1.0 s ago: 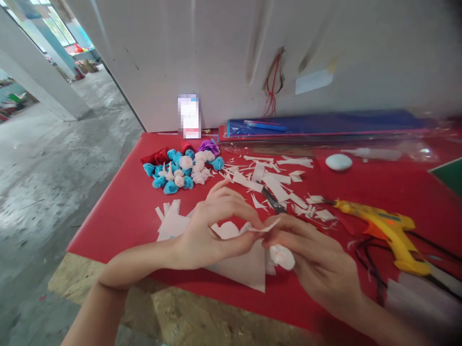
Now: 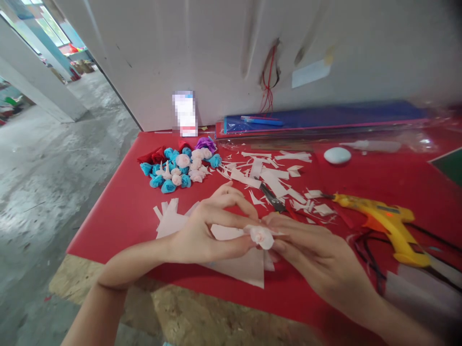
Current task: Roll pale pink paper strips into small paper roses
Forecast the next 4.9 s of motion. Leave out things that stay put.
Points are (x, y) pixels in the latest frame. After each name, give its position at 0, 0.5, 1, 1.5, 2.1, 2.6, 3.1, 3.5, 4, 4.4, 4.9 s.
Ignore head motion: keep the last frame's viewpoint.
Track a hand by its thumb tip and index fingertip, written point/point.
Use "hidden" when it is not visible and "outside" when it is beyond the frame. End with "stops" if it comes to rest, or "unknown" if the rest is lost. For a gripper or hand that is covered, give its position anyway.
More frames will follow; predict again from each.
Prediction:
pale pink paper rose: (262, 236) (258, 237) (255, 235) (252, 227) (256, 222) (264, 230) (263, 233) (260, 231) (264, 238) (266, 239) (274, 240)
pale pink paper strip: (253, 231) (250, 231) (249, 228) (248, 220) (252, 216) (258, 233) (260, 237) (257, 235) hidden hidden hidden
left hand: (259, 241)/(271, 245) (260, 248)/(266, 249) (259, 246)/(258, 246) (258, 239)/(254, 242) (260, 239)/(262, 237) (259, 246)/(277, 238) (262, 246)/(272, 245) (261, 241)/(261, 245) (265, 249)/(263, 249) (270, 255)/(265, 252) (250, 228)/(260, 245)
right hand: (268, 239)/(263, 260) (264, 243)/(264, 270) (262, 242)/(266, 270) (256, 239)/(256, 249) (267, 232)/(271, 259) (260, 236)/(272, 277) (260, 241)/(267, 282) (260, 245)/(271, 272) (269, 242)/(279, 282) (270, 245)/(277, 287) (273, 242)/(276, 276)

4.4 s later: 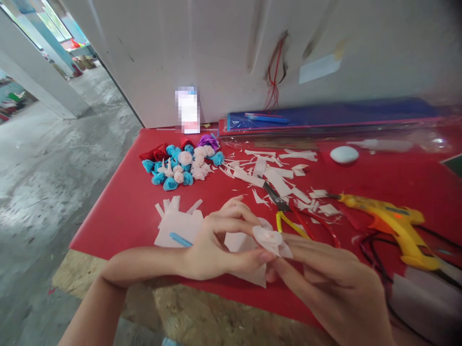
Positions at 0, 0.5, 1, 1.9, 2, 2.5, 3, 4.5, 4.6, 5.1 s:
pale pink paper rose: (271, 239) (280, 240) (260, 268) (256, 255) (256, 254) (257, 247) (257, 247) (267, 247) stops
left hand: (277, 256)/(270, 252) (256, 228)/(265, 245) (263, 231)/(249, 257) (262, 281)/(267, 262) (262, 276)/(268, 262) (262, 265)/(277, 258) (263, 260)/(279, 256) (262, 258)/(284, 235) (261, 257)/(283, 235) (266, 264)/(284, 240)
right hand: (276, 246)/(282, 288) (278, 242)/(282, 277) (278, 253)/(265, 267) (271, 259)/(278, 290) (273, 262)/(276, 293) (276, 255)/(272, 286) (275, 253)/(273, 287) (269, 259)/(294, 308) (270, 257)/(293, 305) (267, 256)/(288, 305)

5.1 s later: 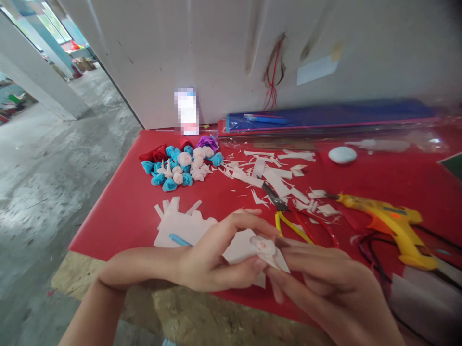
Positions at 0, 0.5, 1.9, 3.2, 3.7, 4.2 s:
pale pink paper rose: (264, 247) (251, 241) (249, 256) (253, 247) (263, 229) (266, 239)
left hand: (264, 264)/(281, 241) (259, 258)/(270, 234) (259, 270)/(282, 258) (255, 257)/(276, 244) (264, 240)/(255, 229) (258, 232)/(254, 235)
right hand: (265, 257)/(286, 305) (260, 250)/(278, 293) (265, 259)/(288, 306) (275, 249)/(257, 258) (267, 232)/(266, 257) (276, 238)/(265, 248)

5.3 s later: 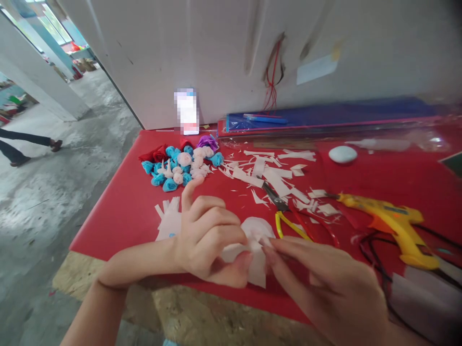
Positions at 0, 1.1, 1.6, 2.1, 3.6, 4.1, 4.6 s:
pale pink paper rose: (256, 246) (262, 244) (269, 233) (263, 243) (261, 258) (257, 264) (254, 264)
left hand: (249, 244)/(242, 243) (242, 234)/(251, 232) (255, 237)/(246, 229) (253, 230)/(244, 237) (281, 272)/(259, 240) (275, 272)/(267, 258) (270, 270)/(268, 262)

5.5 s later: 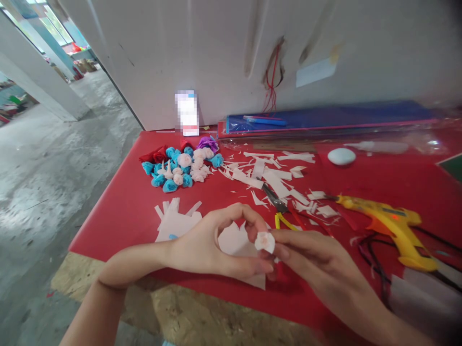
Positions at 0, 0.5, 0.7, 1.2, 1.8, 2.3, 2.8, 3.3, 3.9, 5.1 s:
pale pink paper rose: (265, 242) (283, 260) (285, 265) (294, 247) (241, 239) (240, 253) (240, 255) (250, 246) (294, 278) (275, 220)
pale pink paper strip: (194, 208) (194, 208) (194, 208) (194, 208) (194, 208) (194, 208) (193, 204) (190, 204) hidden (266, 209)
left hand: (271, 275)/(264, 242) (274, 266)/(267, 260) (280, 268)/(272, 265) (257, 224)/(260, 225) (198, 209)/(201, 210) (198, 216)/(201, 218) (198, 215)/(200, 218) (193, 207)/(195, 208) (261, 228)/(260, 228) (262, 215)/(266, 219)
right hand: (270, 239)/(277, 273) (284, 250)/(259, 276) (282, 250)/(256, 281) (293, 244)/(294, 268) (243, 239)/(254, 255) (241, 251)/(245, 264) (240, 253)/(250, 266) (247, 242)/(248, 261) (282, 260)/(257, 266) (272, 231)/(261, 240)

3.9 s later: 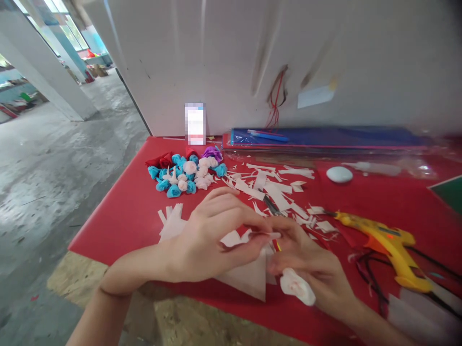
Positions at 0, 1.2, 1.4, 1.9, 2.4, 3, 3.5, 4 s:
pale pink paper rose: (297, 286) (279, 231) (275, 231) hidden hidden (274, 236) stops
pale pink paper strip: (266, 235) (278, 218) (276, 223) hidden hidden hidden hidden hidden
left hand: (267, 237)/(266, 236) (267, 225)/(270, 229) (267, 229)/(275, 208) (262, 242)/(259, 245) (267, 242)/(264, 241) (270, 240)/(268, 242) (262, 238)/(263, 246) (241, 237)/(258, 253)
right hand: (285, 269)/(261, 273) (276, 241)/(265, 249) (278, 241)/(270, 254) (261, 246)/(263, 269) (266, 243)/(264, 261) (265, 247)/(271, 273) (270, 242)/(275, 273) (276, 245)/(275, 270)

